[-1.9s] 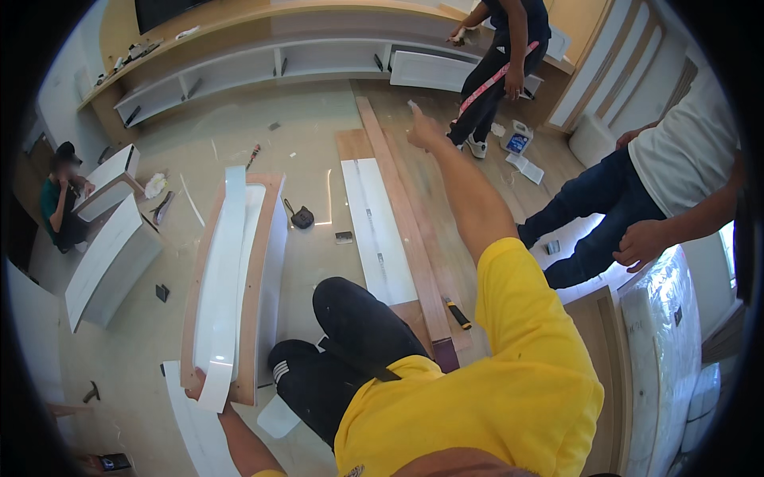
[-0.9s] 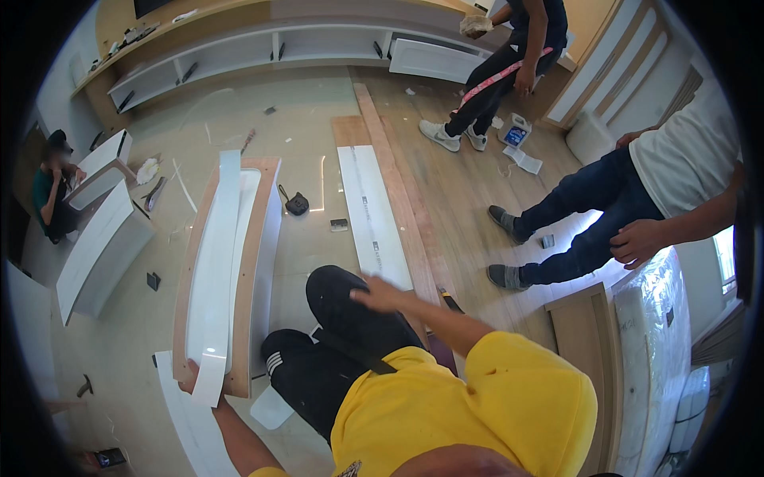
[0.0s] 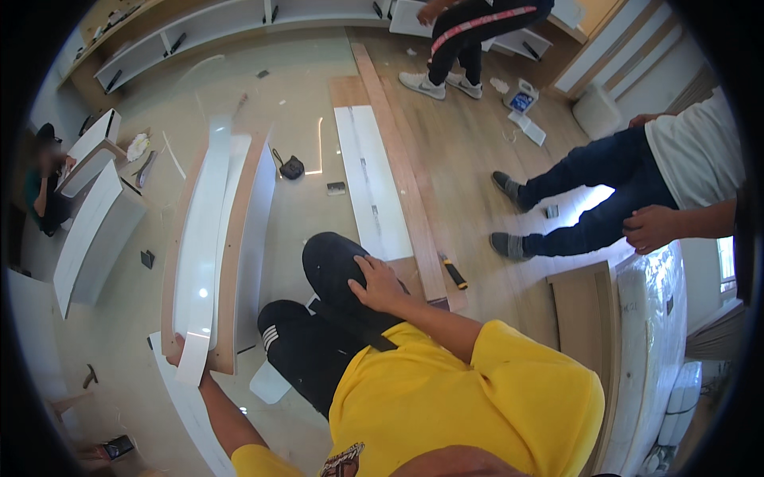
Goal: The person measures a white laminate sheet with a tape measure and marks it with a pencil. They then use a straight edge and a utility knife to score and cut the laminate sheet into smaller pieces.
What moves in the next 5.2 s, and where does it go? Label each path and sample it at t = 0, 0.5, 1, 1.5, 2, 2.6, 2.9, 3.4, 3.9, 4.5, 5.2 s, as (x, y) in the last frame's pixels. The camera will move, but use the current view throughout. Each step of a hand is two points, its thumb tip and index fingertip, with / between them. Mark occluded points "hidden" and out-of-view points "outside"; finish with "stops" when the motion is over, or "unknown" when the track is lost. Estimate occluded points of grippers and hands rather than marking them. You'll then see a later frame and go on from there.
long white laminate strip: (207, 244) (207, 244) (207, 244) (207, 244) (207, 244) (219, 236) (221, 225) (226, 230) (229, 225) (228, 228) (228, 202)
left hand: (178, 336)/(176, 337) (178, 334)/(175, 336) (179, 335)/(165, 355) (177, 339)/(173, 350) (188, 413)/(194, 409) (216, 342)/(213, 346) (215, 346)/(203, 353) (211, 346)/(194, 346) (214, 336)/(201, 334) (222, 321)/(201, 321) (210, 327)/(196, 325)
right hand: (352, 282)/(360, 256) (352, 281)/(360, 255) (354, 281)/(361, 255) (290, 253)/(288, 245) (248, 260)/(244, 250) (234, 256)/(224, 248) (230, 250)/(223, 241) (226, 262)/(210, 245) (224, 240)/(209, 226) (225, 261)/(209, 239) (220, 271)/(209, 252)

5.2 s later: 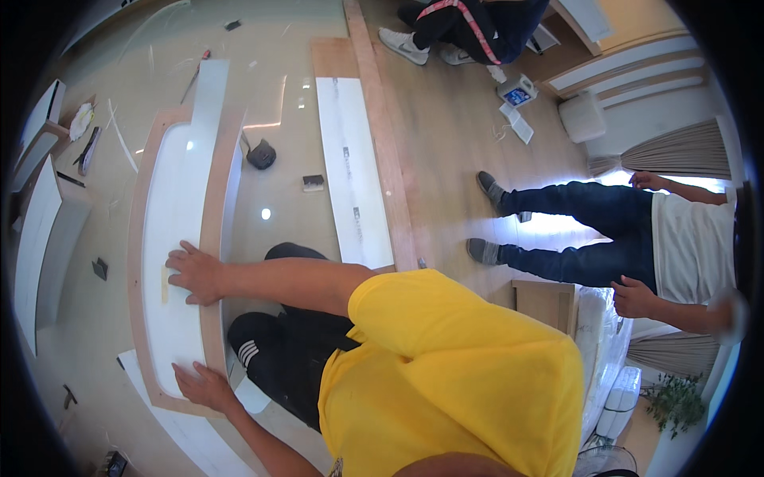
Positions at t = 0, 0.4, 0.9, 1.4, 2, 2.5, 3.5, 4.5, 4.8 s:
long white laminate strip: (187, 209) (188, 221) (181, 222) (173, 249) (170, 227) (160, 208) (154, 216) (166, 222) (161, 219)
yellow pencil: hidden hidden hidden (458, 349) (458, 349) (458, 349) (456, 348) (406, 278) (319, 304)
left hand: (192, 365)/(176, 363) (193, 365)/(177, 362) (195, 369)/(179, 367) (194, 362)/(175, 362) (221, 358)/(174, 355) (208, 359)/(172, 346) (205, 354)/(161, 340) (205, 359)/(171, 339) (199, 355)/(165, 335)
right hand: (192, 303)/(174, 281) (198, 251)/(191, 234) (209, 213)/(202, 196) (360, 278)/(363, 275) (385, 334)/(385, 336) (397, 332)/(397, 334) (447, 349)/(462, 350) (397, 267)/(400, 253) (301, 297)/(298, 291)

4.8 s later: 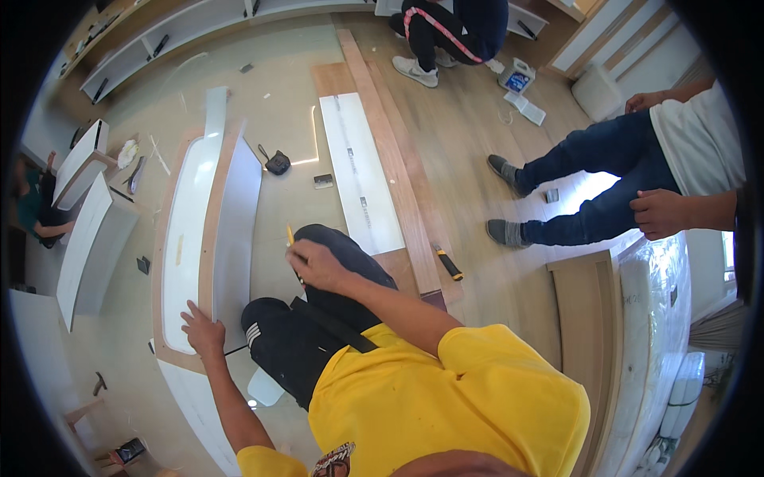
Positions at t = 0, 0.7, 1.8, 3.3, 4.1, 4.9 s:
long white laminate strip: (192, 211) (169, 225) (173, 218) (197, 222) (199, 219) (173, 234)
yellow pencil: (292, 244) (239, 253) (227, 238) (284, 236) (279, 266) (264, 274)
left hand: (214, 325)/(186, 302) (191, 322)/(172, 299) (195, 333)/(172, 306) (228, 329)/(197, 312) (226, 330)/(204, 323) (228, 313)/(226, 296)
right hand: (293, 256)/(292, 253) (258, 253)/(254, 247) (244, 246)/(241, 242) (289, 243)/(292, 242) (284, 271)/(284, 266) (281, 281)/(282, 272)

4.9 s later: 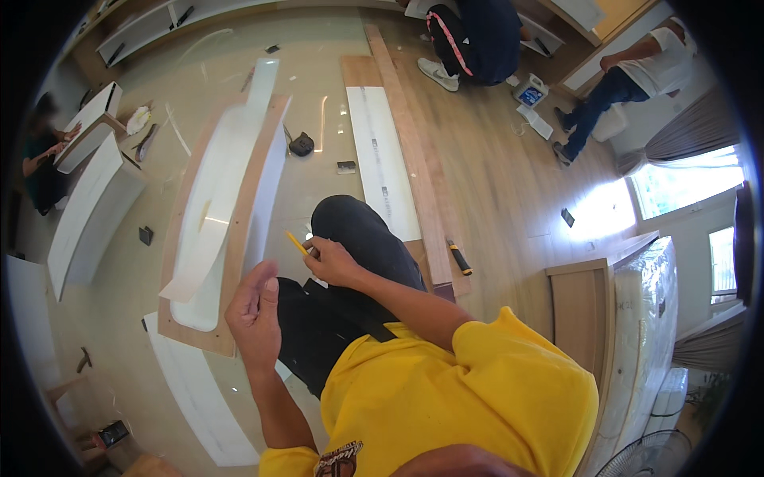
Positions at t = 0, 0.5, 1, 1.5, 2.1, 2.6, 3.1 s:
yellow pencil: (300, 247) (291, 268) (292, 268) (293, 260) (298, 256) stops
left hand: (269, 281)/(266, 264) outside outside (247, 274)/(228, 261) (220, 289)/(206, 281) (228, 304)/(210, 297) (226, 310)/(209, 311)
right hand: (309, 259)/(309, 249) (299, 279)/(296, 270) (302, 278)/(299, 268) (301, 271)/(299, 258) (304, 264)/(302, 253) stops

